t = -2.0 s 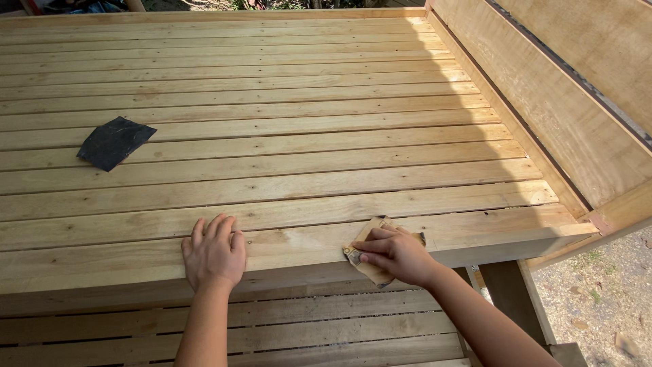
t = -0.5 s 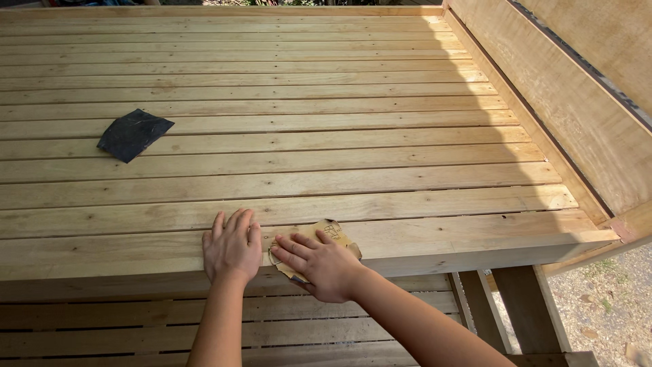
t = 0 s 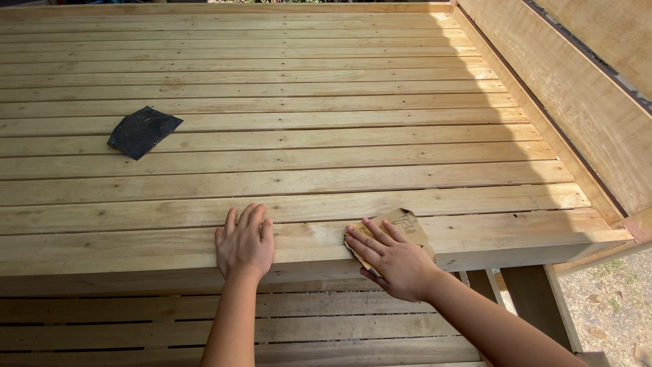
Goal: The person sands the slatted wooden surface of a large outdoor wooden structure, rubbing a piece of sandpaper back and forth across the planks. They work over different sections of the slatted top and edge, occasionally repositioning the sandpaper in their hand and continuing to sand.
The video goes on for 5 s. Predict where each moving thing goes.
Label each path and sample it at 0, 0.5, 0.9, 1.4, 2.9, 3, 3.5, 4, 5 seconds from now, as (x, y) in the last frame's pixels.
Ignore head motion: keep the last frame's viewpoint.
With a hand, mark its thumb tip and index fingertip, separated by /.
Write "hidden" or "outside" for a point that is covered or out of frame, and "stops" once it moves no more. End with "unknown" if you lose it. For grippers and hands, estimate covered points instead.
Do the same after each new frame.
tan-backed sandpaper sheet: (391, 243) (350, 252) (331, 255) (315, 247) (366, 242) (376, 243) (387, 242) (302, 230) (400, 205)
right hand: (362, 272)/(349, 237) (323, 281)/(305, 246) (306, 286)/(287, 244) (300, 270)/(280, 234) (338, 270)/(322, 236) (348, 273)/(332, 239) (364, 269)/(348, 240) (273, 252)/(271, 232) (370, 219)/(367, 194)

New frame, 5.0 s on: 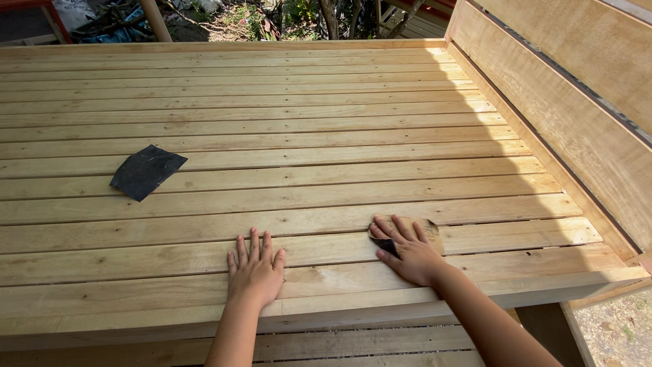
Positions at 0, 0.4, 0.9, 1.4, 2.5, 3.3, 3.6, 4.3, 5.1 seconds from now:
tan-backed sandpaper sheet: (406, 238) (344, 247) (466, 231) (373, 234) (476, 236) (466, 234) (316, 238) (321, 237) (326, 247)
left hand: (281, 249)/(265, 229) (286, 246)/(269, 226) (285, 241)/(267, 221) (279, 238)/(264, 218) (281, 235)/(269, 213) (272, 233)/(259, 214) stops
right hand: (377, 253)/(372, 226) (313, 264)/(311, 235) (424, 222)/(439, 198) (345, 247)/(346, 219) (438, 222)/(449, 212) (418, 222)/(438, 202) (291, 248)/(298, 218) (294, 244)/(298, 210) (307, 264)/(303, 246)

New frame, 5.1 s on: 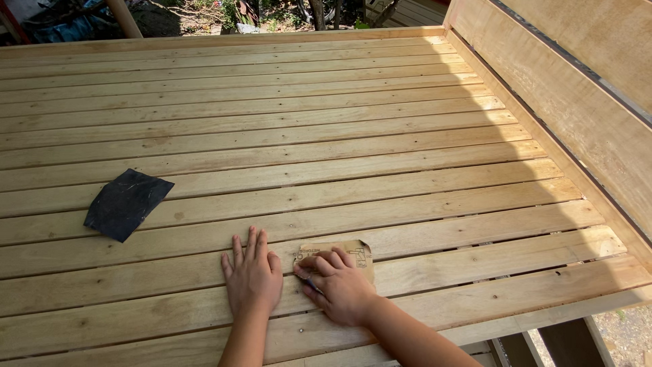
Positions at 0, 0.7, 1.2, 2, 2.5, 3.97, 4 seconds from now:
tan-backed sandpaper sheet: (334, 265) (371, 253) (448, 238) (438, 237) (311, 260) stops
right hand: (316, 287)/(309, 265) (348, 280)/(345, 271) (438, 260)/(432, 252) (433, 263)/(421, 258) (307, 285)/(299, 278) (302, 288)/(290, 278) (305, 287)/(297, 280)

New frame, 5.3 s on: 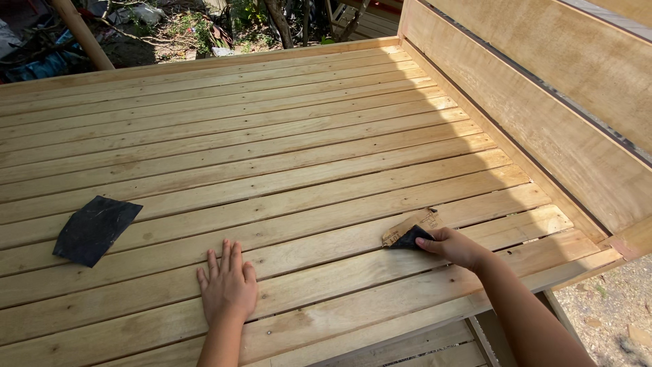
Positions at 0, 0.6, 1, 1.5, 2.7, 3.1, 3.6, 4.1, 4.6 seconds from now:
tan-backed sandpaper sheet: (412, 230) (406, 232) (442, 226) (355, 250) (388, 252) (328, 268) (367, 261) (381, 255) (317, 271)
left hand: (248, 262)/(234, 241) (316, 264)/(288, 235) (358, 253)/(334, 226) (275, 270)/(256, 251) (265, 267)/(248, 251) (257, 266)/(246, 251) (261, 265)/(250, 251) (253, 265)/(252, 251) (271, 263)/(265, 249)
right hand: (413, 244)/(418, 251) (408, 250)/(406, 247) (444, 247)/(438, 247) (353, 289)/(330, 279) (384, 292)/(361, 289) (325, 309)/(305, 304) (360, 300)/(339, 295) (371, 295)/(352, 293) (298, 320)/(288, 311)

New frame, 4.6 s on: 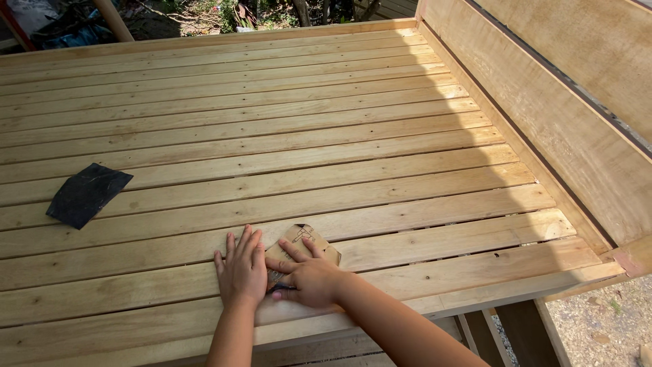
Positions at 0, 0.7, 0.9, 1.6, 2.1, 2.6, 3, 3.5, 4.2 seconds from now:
tan-backed sandpaper sheet: (303, 255) (431, 237) (354, 245) (386, 242) (502, 222) (445, 241) (318, 275) (430, 258) (440, 254)
left hand: (260, 243)/(257, 228) (288, 239)/(279, 223) (309, 239)/(300, 221) (339, 240)/(323, 216) (342, 240)/(327, 217) (309, 249)/(296, 224) (272, 260)/(261, 236) (265, 257)/(256, 242) (259, 262)/(250, 247)
right hand: (277, 300)/(270, 290) (414, 266)/(399, 246) (342, 280)/(337, 273) (379, 277)/(367, 268) (454, 226)/(462, 199) (430, 261)/(412, 245) (307, 309)/(291, 294) (420, 276)/(426, 273) (423, 266)/(435, 265)

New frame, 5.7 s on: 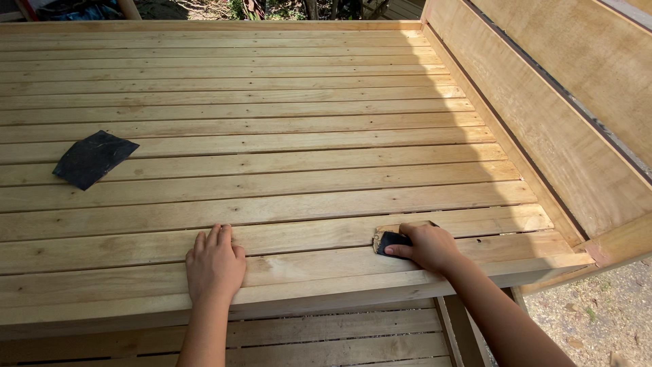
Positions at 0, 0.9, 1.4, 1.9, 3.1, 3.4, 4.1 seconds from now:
tan-backed sandpaper sheet: (402, 241) (422, 240) (356, 242) (316, 254) (423, 247) (318, 266) (320, 266)
left hand: (235, 244)/(225, 226) (266, 239)/(246, 217) stops
right hand: (382, 252)/(401, 244) (400, 255)/(417, 238) (341, 259)/(353, 237) (301, 269)/(300, 226) (399, 260)/(404, 210) (309, 288)/(304, 231) (308, 291)/(300, 234)

